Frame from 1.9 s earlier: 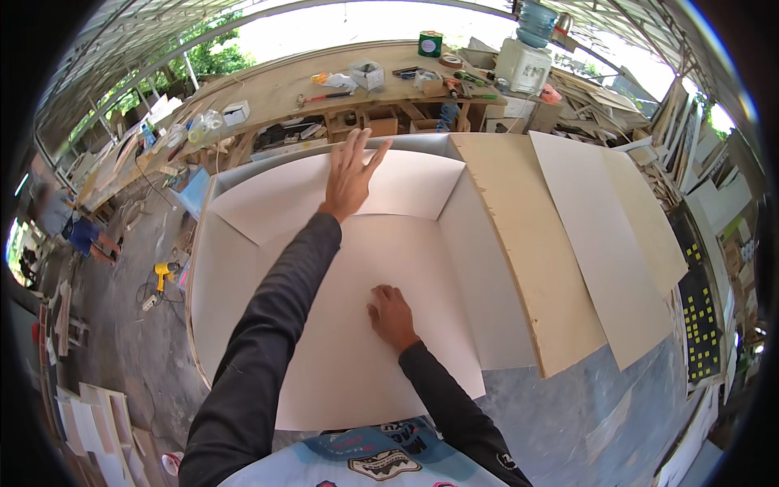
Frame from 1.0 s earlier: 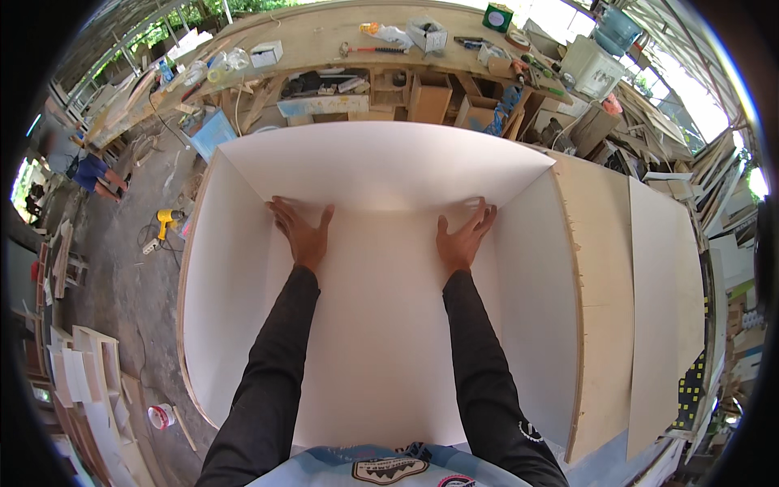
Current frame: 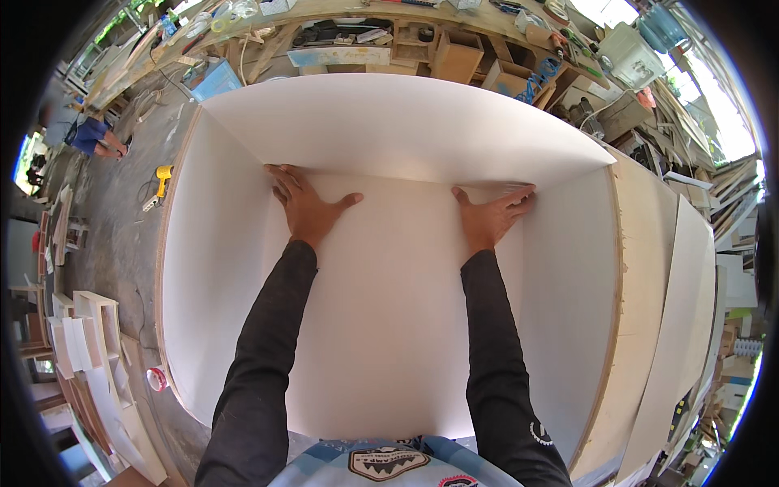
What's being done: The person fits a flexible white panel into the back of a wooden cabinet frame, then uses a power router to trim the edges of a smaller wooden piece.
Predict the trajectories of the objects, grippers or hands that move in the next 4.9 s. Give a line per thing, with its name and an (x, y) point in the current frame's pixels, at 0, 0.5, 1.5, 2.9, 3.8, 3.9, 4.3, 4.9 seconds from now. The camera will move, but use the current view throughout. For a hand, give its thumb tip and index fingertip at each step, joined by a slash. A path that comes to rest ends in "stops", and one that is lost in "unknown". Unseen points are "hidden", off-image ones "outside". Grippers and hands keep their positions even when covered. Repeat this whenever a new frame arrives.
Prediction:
left hand: (359, 196)/(281, 167) (347, 190)/(285, 169) (327, 188)/(287, 151) (329, 183)/(282, 151) (324, 193)/(294, 176) (322, 193)/(287, 176) (330, 188)/(289, 179) (328, 195)/(288, 175)
right hand: (460, 190)/(537, 190) (465, 188)/(537, 189) (474, 198)/(517, 172) (496, 182)/(537, 192) (496, 181)/(539, 193) (491, 181)/(535, 192) (494, 182)/(533, 193) (486, 182)/(533, 190)

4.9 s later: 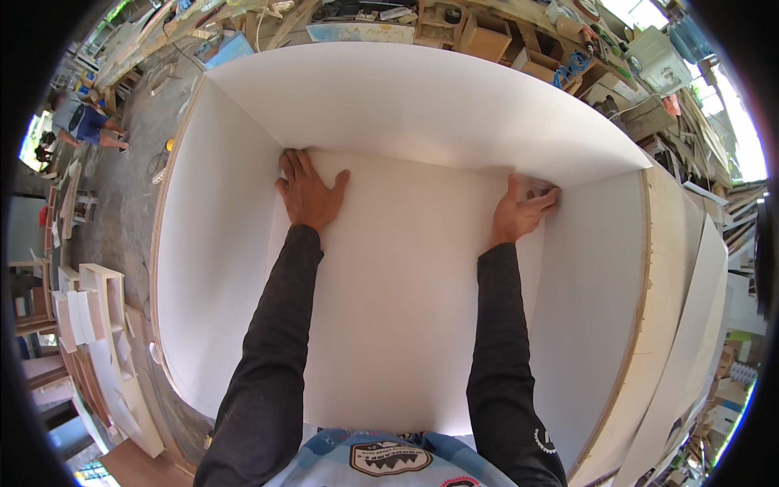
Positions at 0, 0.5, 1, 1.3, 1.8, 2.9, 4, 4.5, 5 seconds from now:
large flexible white panel: (399, 295) (396, 294) (394, 294) (393, 295) (404, 298) (398, 299) (396, 274) (387, 308) (377, 297)
left hand: (344, 174)/(302, 152) (349, 182)/(329, 154) (353, 183)/(348, 155) (365, 187)/(347, 156) (423, 191)/(405, 158) (349, 177)/(328, 151) (300, 403)/(294, 392) (313, 393)/(319, 382) (337, 384)/(342, 372)
right hand: (511, 174)/(558, 187) (511, 175)/(557, 188) (506, 174)/(560, 190) (506, 173)/(560, 190) (505, 175)/(560, 189) (508, 176)/(560, 190) (521, 160)/(532, 159) (524, 166)/(528, 162) (463, 77)/(478, 39)

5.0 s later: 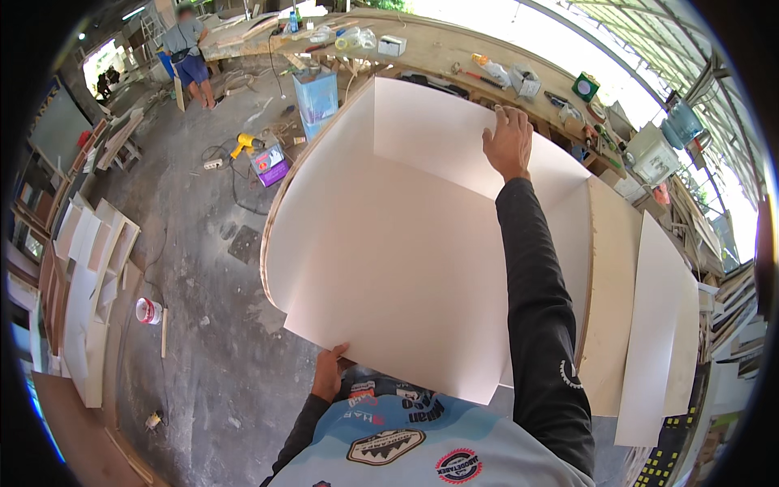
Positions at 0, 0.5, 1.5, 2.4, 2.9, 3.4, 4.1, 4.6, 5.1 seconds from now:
large flexible white panel: (402, 274) (407, 270) (418, 276) (408, 274) (394, 307) (347, 398) (183, 431) (150, 447) outside
narrow white panel strip: (469, 144) (471, 145) (509, 130) hidden hidden hidden hidden hidden hidden
left hand: (344, 344)/(350, 339) (343, 341)/(349, 337) (335, 340)/(344, 338) (371, 342)/(370, 329) (391, 368)/(384, 344) (364, 456)/(361, 423) outside outside outside
right hand: (488, 127)/(499, 108) (493, 124)/(495, 119) (532, 82)/(538, 71) (674, 244)/(675, 243) (670, 245)/(671, 244) (672, 249)/(665, 238) (314, 271)/(312, 246) (242, 295)/(238, 272) (170, 398)/(167, 384)

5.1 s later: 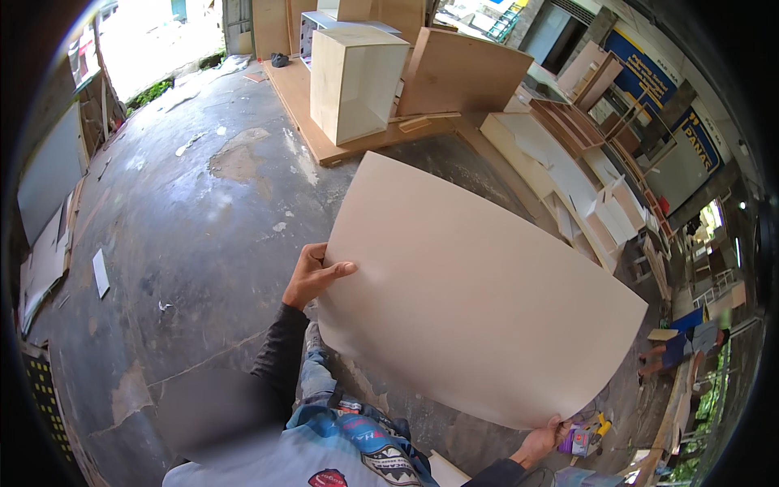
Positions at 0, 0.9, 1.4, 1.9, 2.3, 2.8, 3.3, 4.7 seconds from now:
large flexible white panel: (475, 298) (241, 146) (218, 110) (226, 89) (245, 61) (257, 52) (258, 49) (216, 75)
small plywood box with white interior: (355, 83) (355, 83) (355, 83) (355, 83) (355, 83) (375, 89) (359, 79) (293, 98)
left hand: (355, 266)/(353, 259) (149, 174)/(150, 184) (153, 112)/(151, 121) (199, 84)/(195, 87) (223, 56)/(220, 59) (237, 44)/(235, 48) (241, 40)/(239, 43) (200, 62)/(200, 66)
right hand: (556, 418)/(560, 411) (335, 177)/(333, 182) (308, 117)/(305, 126) (354, 74)/(351, 78) (381, 61)/(382, 66) (423, 66)/(427, 73) (405, 56)/(405, 70) (272, 129)/(279, 140)

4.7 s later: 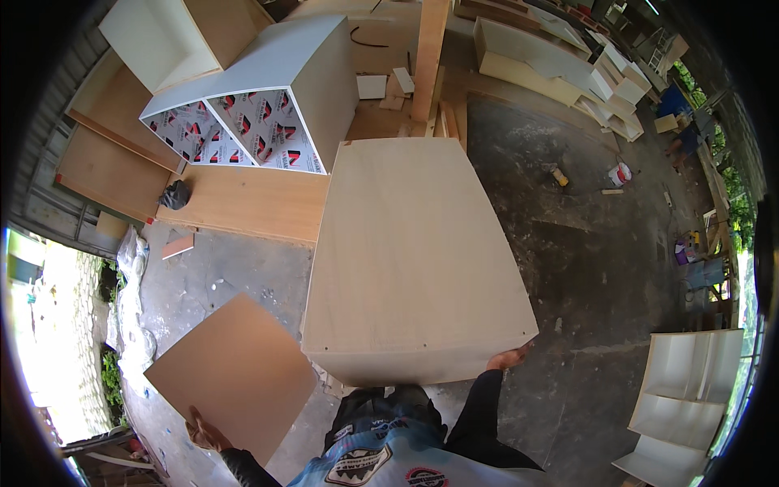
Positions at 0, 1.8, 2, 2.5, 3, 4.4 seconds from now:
large flexible white panel: (234, 375) (200, 336) (200, 338) (170, 313) (276, 205) (364, 230)
small plywood box with white interior: (411, 258) (382, 197) (379, 195) (397, 134) stops
left hand: (191, 407)/(194, 406) (152, 370)/(151, 366) (147, 375)/(141, 373) (81, 367)/(86, 362) (136, 251)/(146, 246) (280, 260)/(274, 248)
right hand: (534, 342)/(526, 333) (450, 305)/(437, 298) (443, 303)/(431, 295) (453, 315)/(452, 318) (407, 282)/(396, 272) (436, 304)/(437, 302)

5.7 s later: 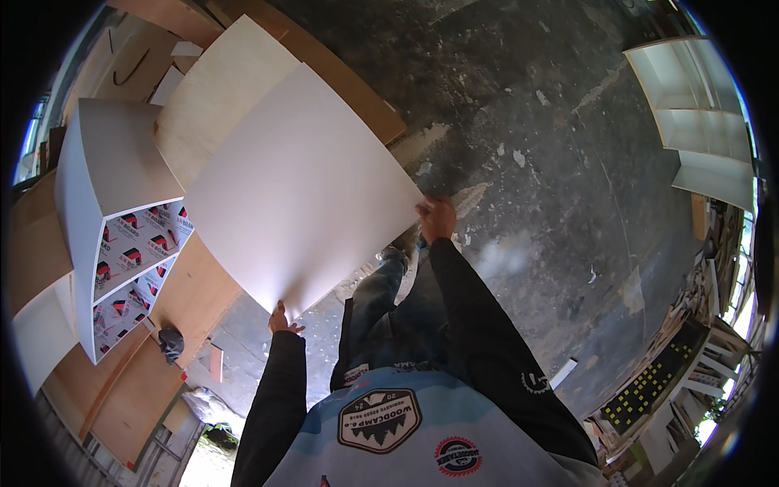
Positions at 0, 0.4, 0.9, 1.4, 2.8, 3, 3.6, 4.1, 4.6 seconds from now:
left hand: (277, 300)/(279, 307) (278, 299)/(282, 304) (282, 300)/(285, 304) (284, 300)/(285, 309) (282, 305)/(287, 308) (281, 306)/(286, 308) (286, 311)/(290, 308) (292, 319)/(293, 312) (298, 304)/(305, 301)
right hand: (418, 208)/(424, 196) (418, 208)/(422, 197) (419, 210)/(431, 210) (419, 210)/(432, 209) (420, 211)/(433, 209) (418, 210)/(431, 209) (421, 211)/(435, 210) (421, 210)/(436, 208) (430, 208)/(442, 208)

